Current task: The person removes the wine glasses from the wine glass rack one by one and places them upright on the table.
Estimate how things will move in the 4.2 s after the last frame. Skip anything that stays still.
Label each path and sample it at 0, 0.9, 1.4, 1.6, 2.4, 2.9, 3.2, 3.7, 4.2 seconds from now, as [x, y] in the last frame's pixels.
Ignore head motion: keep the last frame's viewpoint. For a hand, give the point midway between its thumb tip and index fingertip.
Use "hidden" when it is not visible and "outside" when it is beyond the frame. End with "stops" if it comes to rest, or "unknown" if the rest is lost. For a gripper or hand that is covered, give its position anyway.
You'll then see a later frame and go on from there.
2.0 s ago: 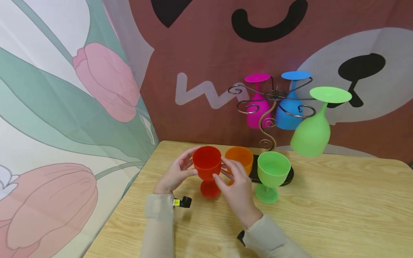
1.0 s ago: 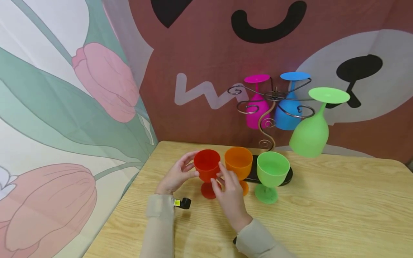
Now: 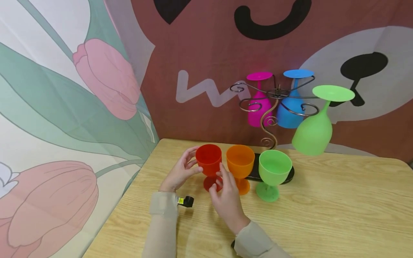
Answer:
left hand: [203, 157] [203, 153] [212, 149] [233, 152] [289, 137] [300, 130] [301, 128] [304, 132] [304, 131]
right hand: [217, 174] [226, 178] [270, 161] [286, 156] [331, 143] [333, 136] [333, 135] [328, 137] [329, 136]

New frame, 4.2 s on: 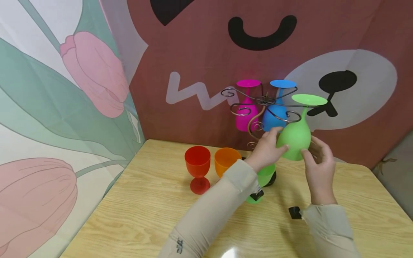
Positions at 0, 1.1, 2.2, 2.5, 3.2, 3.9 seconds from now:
green plastic wine glass: [297, 132] [292, 128] [289, 123] [291, 122] [302, 125] [307, 138]
left hand: [287, 136] [284, 132] [283, 126] [284, 126] [294, 128] [304, 137]
right hand: [309, 141] [305, 135] [300, 132] [302, 130] [308, 135] [319, 143]

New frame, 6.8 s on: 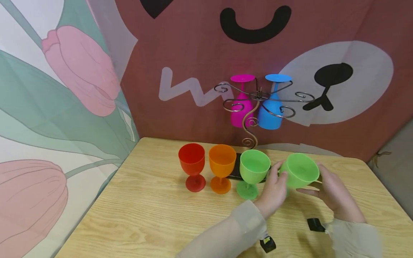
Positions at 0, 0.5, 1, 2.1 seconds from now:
left hand: [287, 164] [284, 167] [283, 168] [286, 181]

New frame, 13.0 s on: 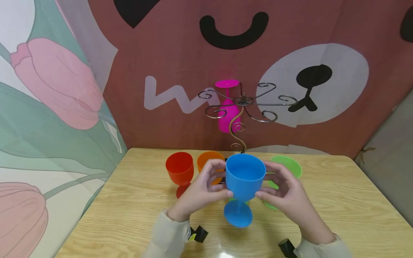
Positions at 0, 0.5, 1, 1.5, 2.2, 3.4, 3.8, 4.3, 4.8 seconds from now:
blue plastic wine glass: [243, 185] [229, 194] [220, 200] [212, 202] [209, 200] stops
left hand: [232, 178] [223, 185] [215, 191] [210, 196] [206, 191] [204, 187] [201, 185] [201, 179] [199, 160]
right hand: [261, 178] [242, 188] [231, 195] [222, 200] [219, 197] [219, 195] [227, 194] [248, 182] [259, 144]

